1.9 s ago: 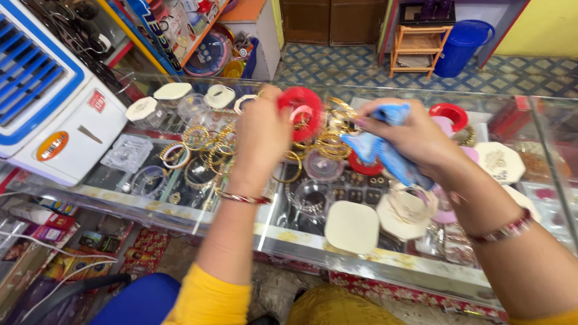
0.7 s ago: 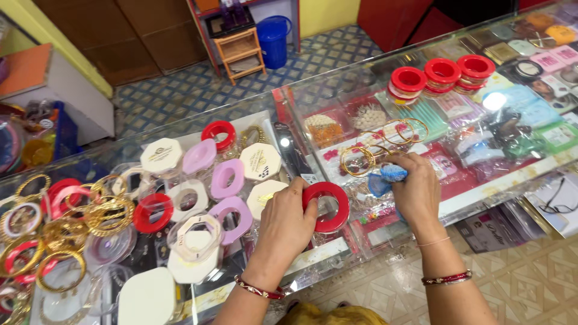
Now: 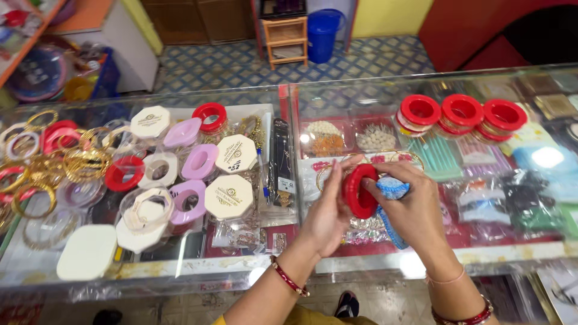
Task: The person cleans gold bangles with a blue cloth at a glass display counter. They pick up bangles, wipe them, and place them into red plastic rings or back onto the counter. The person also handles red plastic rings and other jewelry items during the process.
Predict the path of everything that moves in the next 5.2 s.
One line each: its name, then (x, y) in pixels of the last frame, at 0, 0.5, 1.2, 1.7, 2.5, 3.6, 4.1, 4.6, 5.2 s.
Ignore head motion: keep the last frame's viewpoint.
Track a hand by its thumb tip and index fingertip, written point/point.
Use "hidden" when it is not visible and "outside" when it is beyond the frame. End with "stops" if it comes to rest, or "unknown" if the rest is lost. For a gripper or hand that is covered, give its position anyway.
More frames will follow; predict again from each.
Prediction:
blue cloth: (392, 197) (467, 170) (491, 160) (384, 152) (330, 184) (343, 174) (357, 177) (374, 171) (366, 171)
red ring-shaped lid: (361, 190) (444, 171) (455, 167) stops
clear round plastic container: (346, 192) (369, 177) (330, 172) (322, 171) (323, 171) (309, 157) (317, 153) (343, 171) (346, 167)
left hand: (338, 165)/(362, 158) (341, 162)/(364, 157) (304, 154)/(327, 150) (293, 153)/(321, 150) (306, 146)/(332, 149) (293, 129)/(297, 150) (304, 120)/(313, 140) (318, 143)/(348, 142) (327, 133)/(359, 145)
right hand: (366, 183)/(374, 164) (447, 167)/(460, 153) (496, 138)/(498, 142) (389, 137)/(393, 133) (347, 194)/(328, 168) (348, 129)/(335, 148) (360, 137)/(352, 159) (367, 155)/(375, 153) (378, 177)/(366, 158)

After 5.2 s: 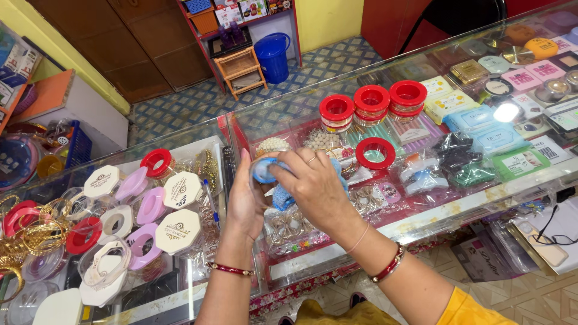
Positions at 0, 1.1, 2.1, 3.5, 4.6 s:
blue cloth: (275, 179) (373, 159) (308, 161) (293, 176) (369, 176)
red ring-shaped lid: (375, 153) (367, 138) (282, 172) (280, 176) (280, 153)
clear round plastic container: (266, 179) (273, 150) stops
left hand: (242, 154)/(276, 156) (285, 148)/(256, 147) (258, 153)/(285, 148) (262, 154)/(287, 158) (254, 138)/(269, 130)
right hand: (287, 181)/(272, 167) (377, 158)/(373, 145) (293, 155)/(294, 130) (298, 175)/(289, 156) (357, 160)/(358, 146)

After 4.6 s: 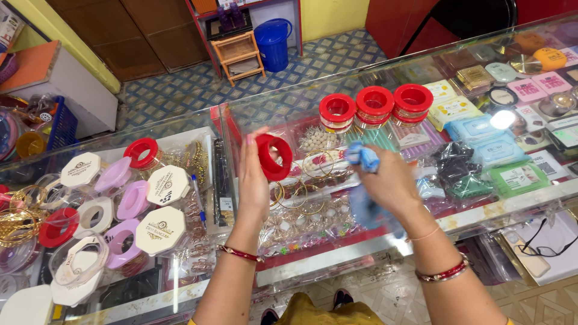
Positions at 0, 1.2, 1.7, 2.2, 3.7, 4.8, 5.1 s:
blue cloth: (366, 185) (416, 173) stops
red ring-shaped lid: (274, 157) (350, 201) stops
bunch of gold bangles: (274, 194) (272, 193) (282, 164) (253, 182) (215, 195) (240, 196) (241, 195)
left hand: (247, 138)/(264, 130) (287, 217)/(284, 205) (266, 174)/(273, 178) (245, 180)/(251, 164) (203, 191)/(222, 186) (246, 201)/(239, 179) (246, 200)/(238, 178)
right hand: (354, 168)/(357, 153) (335, 176)/(334, 176) (303, 174)/(299, 174) (261, 201)/(260, 182) (278, 206)/(275, 201) (257, 205)/(259, 178) (254, 214)/(254, 180)

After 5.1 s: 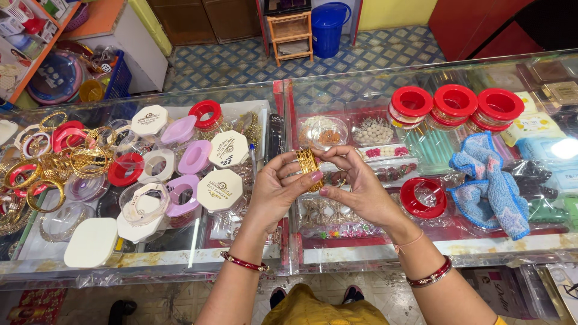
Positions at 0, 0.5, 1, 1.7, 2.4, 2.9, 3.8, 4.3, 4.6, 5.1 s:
bunch of gold bangles: (310, 169) (312, 169) (300, 167) (335, 179) (348, 178) (341, 175) (319, 165) (301, 160) (316, 166) (301, 157)
left hand: (313, 175)/(303, 152) (315, 177)/(303, 154) (302, 167)/(294, 149) (337, 182)/(329, 159) (348, 183)/(344, 167) (335, 172)/(344, 170) (320, 162)/(321, 167) (302, 156)/(305, 160) (322, 167)/(317, 159) (311, 162)/(300, 151)
right hand: (320, 190)/(324, 157) (320, 194)/(322, 154) (384, 174)/(388, 146) (361, 167)/(357, 160) (346, 166)/(348, 163) (341, 163)/(347, 160) (347, 189)/(346, 175) (340, 179)/(339, 177) (343, 172)/(340, 173) (332, 192)/(330, 187)

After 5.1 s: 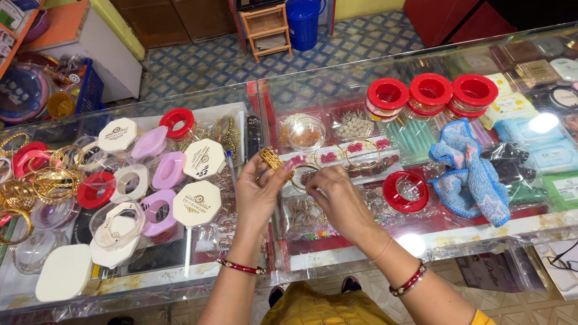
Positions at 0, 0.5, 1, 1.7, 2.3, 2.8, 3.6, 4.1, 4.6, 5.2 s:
bunch of gold bangles: (275, 162) (295, 165) (300, 168) (292, 171) (287, 177) (287, 177) (287, 177) (287, 177) (287, 177) (279, 180)
thin gold bangle: hidden hidden hidden hidden hidden hidden outside (2, 181) (17, 184) (167, 178)
left hand: (288, 165)/(277, 154) (308, 170)/(293, 154) (315, 176)/(301, 151) (290, 174)/(294, 167) (210, 200)/(203, 173) (147, 211)/(138, 187) outside outside outside (154, 200)/(157, 194)
right hand: (311, 193)/(309, 188) (339, 166)/(337, 161) (335, 168)/(333, 165) (295, 198)/(289, 194) (268, 200)/(272, 190) (182, 199)/(183, 183) (17, 195)/(9, 163) (23, 173)/(20, 166) (24, 174)/(23, 167) (236, 194)/(244, 178)

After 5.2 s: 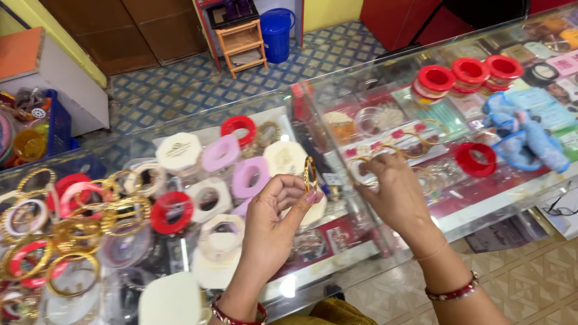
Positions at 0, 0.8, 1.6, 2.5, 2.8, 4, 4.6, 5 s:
blue cloth: (526, 131) (526, 131) (521, 116) (461, 137) (438, 109) (454, 135) stops
bunch of gold bangles: (363, 172) (371, 165) (400, 146) (433, 141) (416, 135) (422, 132) (422, 132) (427, 134)
thin gold bangle: (310, 174) (379, 163) (426, 139) (469, 132) (451, 127) (458, 123) (457, 123) (464, 125)
left hand: (313, 196)/(308, 190) (363, 159)/(378, 157) (442, 133)/(437, 132) (474, 131)/(471, 147) (462, 125)/(459, 140) (468, 127)/(467, 141) (468, 131)/(470, 144) (474, 133)/(476, 144)
right hand: (357, 184)/(363, 167) (396, 176)/(393, 175) (515, 139)/(504, 126) (465, 134)/(459, 111) (441, 131)/(446, 107) (452, 128)/(438, 110) (447, 127)/(430, 111) (452, 129)/(435, 112)

